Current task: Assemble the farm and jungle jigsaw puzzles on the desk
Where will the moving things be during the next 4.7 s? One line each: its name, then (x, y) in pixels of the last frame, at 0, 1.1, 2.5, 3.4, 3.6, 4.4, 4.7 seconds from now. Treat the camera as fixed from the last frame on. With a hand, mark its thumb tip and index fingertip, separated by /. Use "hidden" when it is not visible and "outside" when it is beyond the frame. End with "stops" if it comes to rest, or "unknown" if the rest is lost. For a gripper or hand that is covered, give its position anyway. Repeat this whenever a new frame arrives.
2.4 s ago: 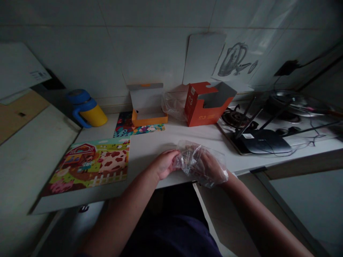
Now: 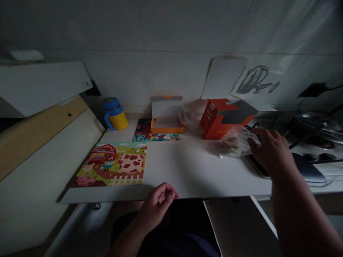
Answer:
farm jigsaw puzzle: (113, 164) (125, 168) (150, 170) (166, 163) stops
left hand: (176, 191)/(177, 195) (111, 177)/(102, 168) (135, 188)/(134, 174) (148, 141)/(143, 141) (149, 149)/(143, 143) (143, 145)/(139, 145) (144, 145)/(141, 145)
right hand: (247, 138)/(249, 131) (165, 192)/(159, 179) (178, 189)/(173, 178) (183, 144)/(186, 140) (183, 148)/(187, 141) (183, 140)/(185, 140) (181, 144)/(182, 144)

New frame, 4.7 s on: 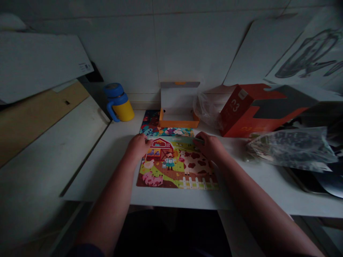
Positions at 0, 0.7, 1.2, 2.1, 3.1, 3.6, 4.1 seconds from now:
farm jigsaw puzzle: (176, 161) (178, 164) (180, 165) stops
small stack of farm puzzle pieces: hidden hidden (197, 140) (187, 145) (180, 147) (181, 148) (181, 143)
left hand: (151, 140)/(148, 139) (155, 150)/(152, 140) (155, 146)/(152, 141) (168, 142)/(168, 140) (177, 148)/(180, 144) (178, 149)/(183, 146) (175, 142)/(175, 139)
right hand: (195, 141)/(196, 140) (195, 141)/(196, 140) (194, 138)/(195, 140) (187, 144)/(185, 139) (184, 146)/(186, 142) (182, 146)/(185, 146) (185, 144)/(186, 144)

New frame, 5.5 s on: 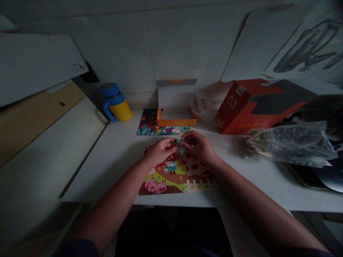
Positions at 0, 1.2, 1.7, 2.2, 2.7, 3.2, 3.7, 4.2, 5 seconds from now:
small stack of farm puzzle pieces: (180, 143) (216, 135) (234, 163) (234, 168) stops
left hand: (178, 147)/(176, 144) (154, 135)/(155, 135) (153, 136)/(154, 136) (147, 192)/(154, 178) (143, 193)/(152, 182) (139, 188)/(148, 180) (157, 190)/(164, 180) (154, 188)/(163, 180) (158, 186)/(169, 176)
right hand: (180, 144)/(183, 138) (216, 139)/(216, 134) (237, 163)/(235, 158) (221, 186)/(210, 175) (224, 188)/(209, 179) (225, 183)/(215, 173) (206, 189)/(197, 177) (207, 186)/(197, 176) (206, 186)/(194, 177)

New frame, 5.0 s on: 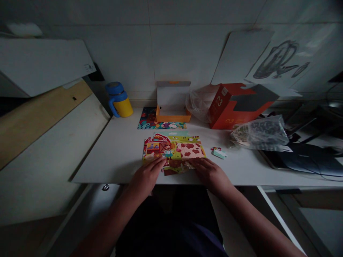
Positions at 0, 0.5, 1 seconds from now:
left hand: (157, 169)/(166, 161) (166, 175)/(174, 166) (163, 172)/(173, 163)
right hand: (196, 168)/(187, 161) (189, 170)/(181, 162) (187, 171)/(180, 163)

